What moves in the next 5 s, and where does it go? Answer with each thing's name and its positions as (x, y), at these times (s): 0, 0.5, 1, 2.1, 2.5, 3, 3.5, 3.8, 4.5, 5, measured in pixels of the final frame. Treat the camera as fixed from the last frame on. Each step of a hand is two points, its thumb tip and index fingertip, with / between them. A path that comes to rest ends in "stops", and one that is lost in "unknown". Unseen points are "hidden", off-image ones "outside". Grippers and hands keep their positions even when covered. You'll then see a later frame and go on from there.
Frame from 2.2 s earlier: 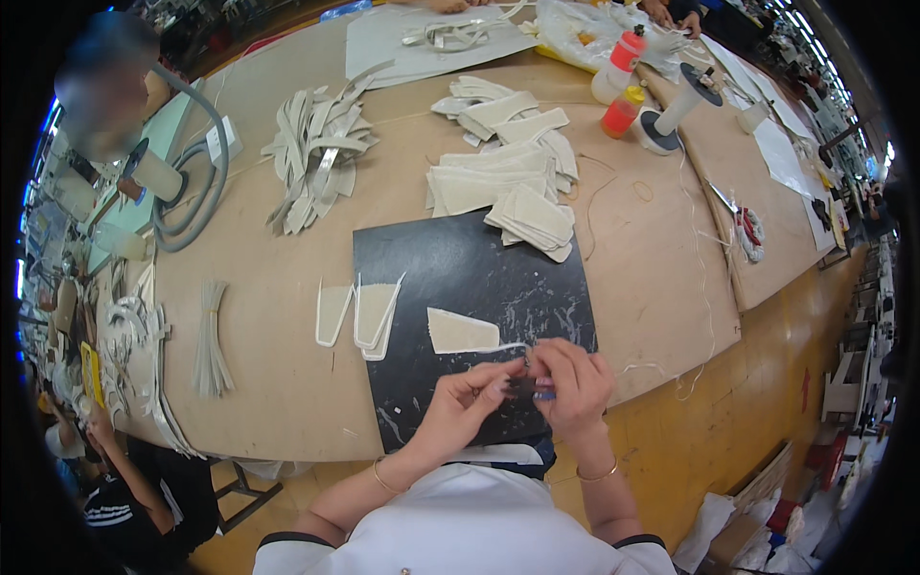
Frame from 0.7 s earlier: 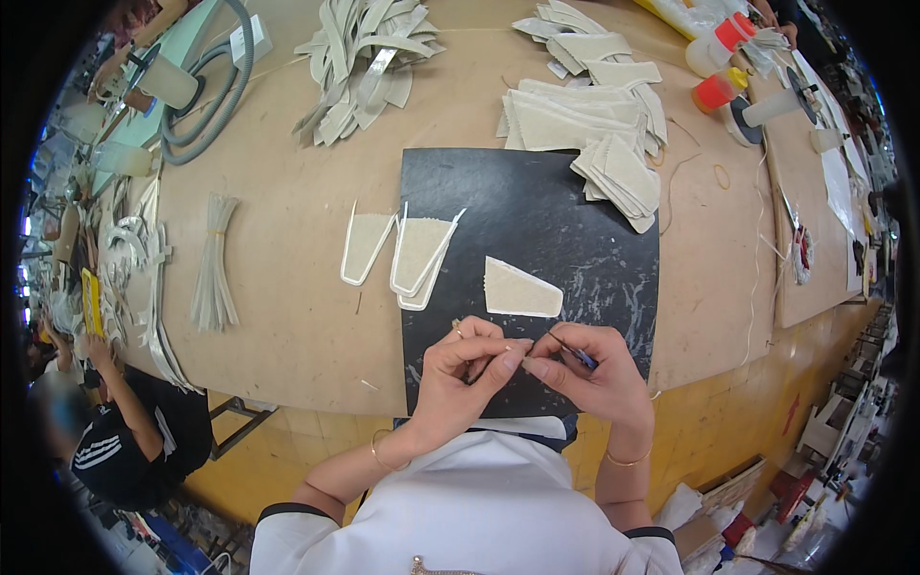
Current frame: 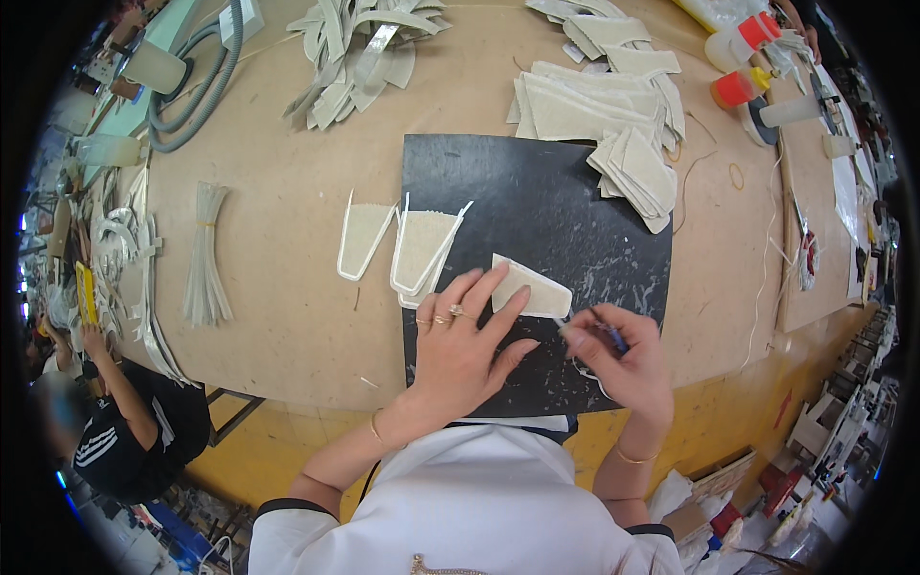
blue thread snips: (609, 332) (559, 344) (557, 321) (537, 308) (536, 299) (609, 352) (609, 347) (607, 346) (600, 344) (599, 327)
tapered beige fabric piece: (529, 289) (521, 316) (515, 317) (509, 325) (513, 321) (526, 324) (525, 325) (521, 323) (520, 316) (507, 305)
long thin white tape: (582, 367) (515, 349) (509, 310) (496, 295) (499, 288) (553, 325) (555, 322) (558, 323) (565, 328) (559, 303)
left hand: (517, 342)/(520, 306) (501, 366)/(500, 336) (490, 319)/(488, 310) (483, 305)/(483, 287) (478, 342)/(504, 297) (472, 340)/(505, 292) (473, 339)/(509, 298) (482, 342)/(529, 309) (490, 346)/(550, 318) (490, 342)/(537, 298)
right hand: (565, 334)/(565, 335) (527, 354)/(532, 350) (524, 318)/(536, 324) (517, 303)/(534, 321) (524, 297)/(538, 307) (583, 343)/(593, 356) (585, 338)/(593, 351) (584, 340)/(593, 351) (580, 335)/(590, 348) (582, 322)/(594, 311)

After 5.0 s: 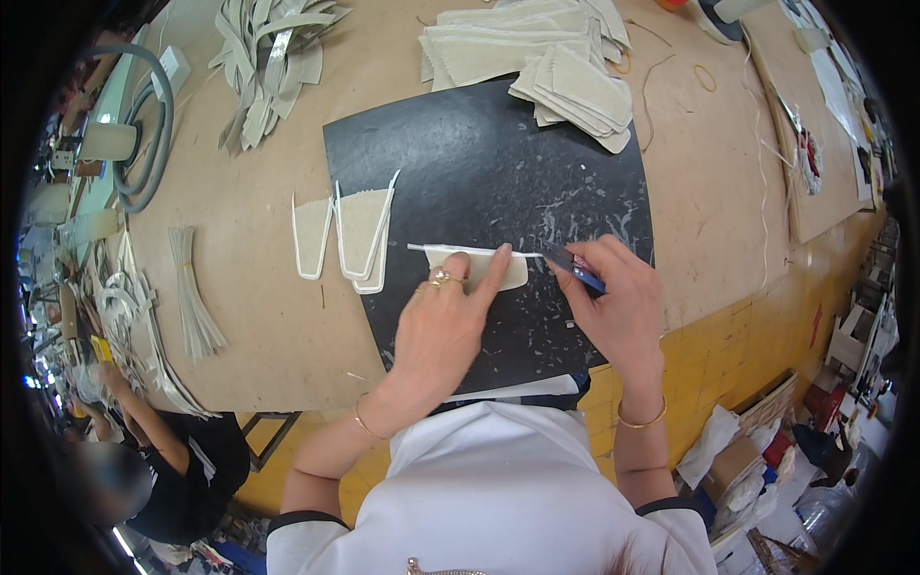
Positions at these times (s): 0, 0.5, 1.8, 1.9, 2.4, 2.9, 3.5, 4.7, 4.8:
blue thread snips: (578, 272) (563, 274) (526, 306) (532, 318) (669, 297) (539, 239) (538, 235) (510, 291) (513, 297)
tapered beige fabric piece: (477, 269) (498, 274) (497, 273) (496, 277) (489, 280) (493, 281) stops
long thin white tape: (529, 254) (524, 247) (525, 248) (528, 250) (584, 240) (496, 234) (500, 239) (507, 254) (508, 254)
left hand: (468, 311)/(504, 255) (485, 300)/(511, 253) (478, 288)/(515, 247) (477, 286)/(515, 244) (485, 281)/(474, 241) (495, 285)/(488, 240) (499, 287)/(489, 243) (459, 281)/(489, 239) (459, 281)/(489, 240)
right hand: (558, 270)/(568, 255) (553, 277)/(553, 253) (551, 310)/(532, 261) (545, 312)/(527, 260) (635, 288)/(651, 251) (509, 235)/(543, 242) (510, 242)/(531, 242) (518, 293)/(514, 265) (526, 295)/(513, 263)

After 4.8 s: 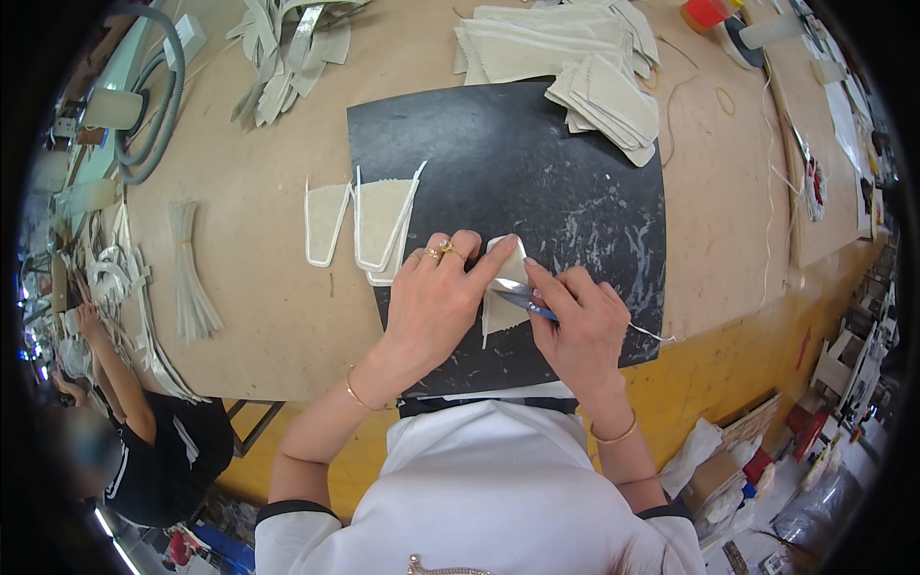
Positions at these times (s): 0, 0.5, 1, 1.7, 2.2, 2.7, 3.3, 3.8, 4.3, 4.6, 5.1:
blue thread snips: (526, 299) (524, 306) (514, 306) (729, 339) (534, 264) (555, 310) (506, 235) (584, 245) (579, 246) (576, 245) (572, 235)
tapered beige fabric piece: (505, 287) (504, 287) (503, 287) (492, 273) (501, 277) (509, 269) (505, 277) (505, 274) (501, 274) (500, 273) (492, 267)
long thin white tape: (525, 256) (524, 254) (523, 252) (629, 281) (508, 256) (506, 268) (472, 255) (520, 249) (524, 249) (524, 248) (540, 248)
left hand: (473, 279)/(508, 240) (471, 278)/(504, 242) (467, 280)/(505, 243) (470, 293)/(451, 248) (504, 327)/(495, 269) (514, 315)/(510, 261) (512, 319)/(505, 268) (498, 318)/(477, 256) (504, 312)/(495, 255) (518, 310)/(528, 256) (519, 308)/(524, 245)
right hand: (538, 297)/(530, 265) (531, 299)/(527, 260) (531, 303)/(522, 260) (700, 325)/(716, 304) (536, 273)/(549, 259) (540, 305)/(549, 289) (481, 255)/(523, 262) (551, 249)/(570, 260) (549, 248)/(573, 261) (551, 248)/(571, 259) (558, 247)/(576, 249)

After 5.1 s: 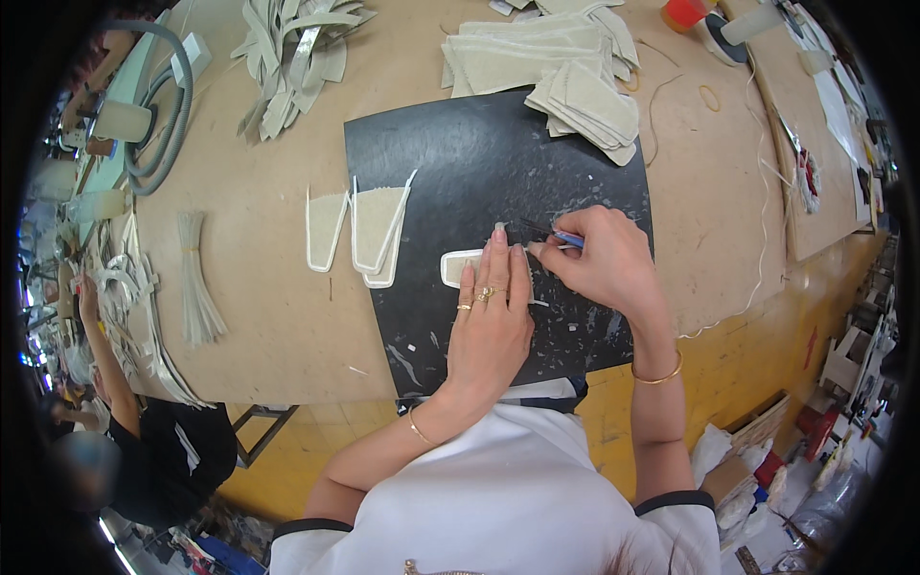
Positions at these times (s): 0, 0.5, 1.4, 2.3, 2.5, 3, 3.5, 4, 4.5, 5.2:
blue thread snips: (561, 237) (679, 209) (577, 250) (625, 211) (602, 185) (583, 187) (600, 238) (586, 419) (589, 353) (710, 378)
tapered beige fabric piece: (486, 272) (488, 274) (485, 293) hidden hidden (343, 247) stops
tapered beige fabric piece: (598, 108) (598, 108) (598, 108) (598, 108) (598, 108) (596, 105) (491, 201) (526, 272) stops
long thin white tape: (528, 249) (605, 224) (710, 280) (710, 280) (710, 280) (710, 280) (710, 280) (697, 396) (533, 372) (686, 369)
left hand: (513, 310)/(515, 248) (507, 305)/(513, 250) (492, 314)/(491, 266) (493, 164)/(500, 130) (575, 127)/(581, 114) (566, 125)/(573, 110) (465, 224)/(473, 204) (515, 339)/(529, 288) (514, 357)/(529, 335) (502, 344)/(496, 345)
right hand: (547, 249)/(565, 251) (647, 221)/(668, 202) (571, 268)/(583, 240) (614, 198)/(622, 179) (604, 180)/(608, 146) (593, 186)/(592, 143) (595, 233)/(596, 199) (572, 418)/(565, 403) (553, 371)/(554, 377) (737, 357)/(723, 352)

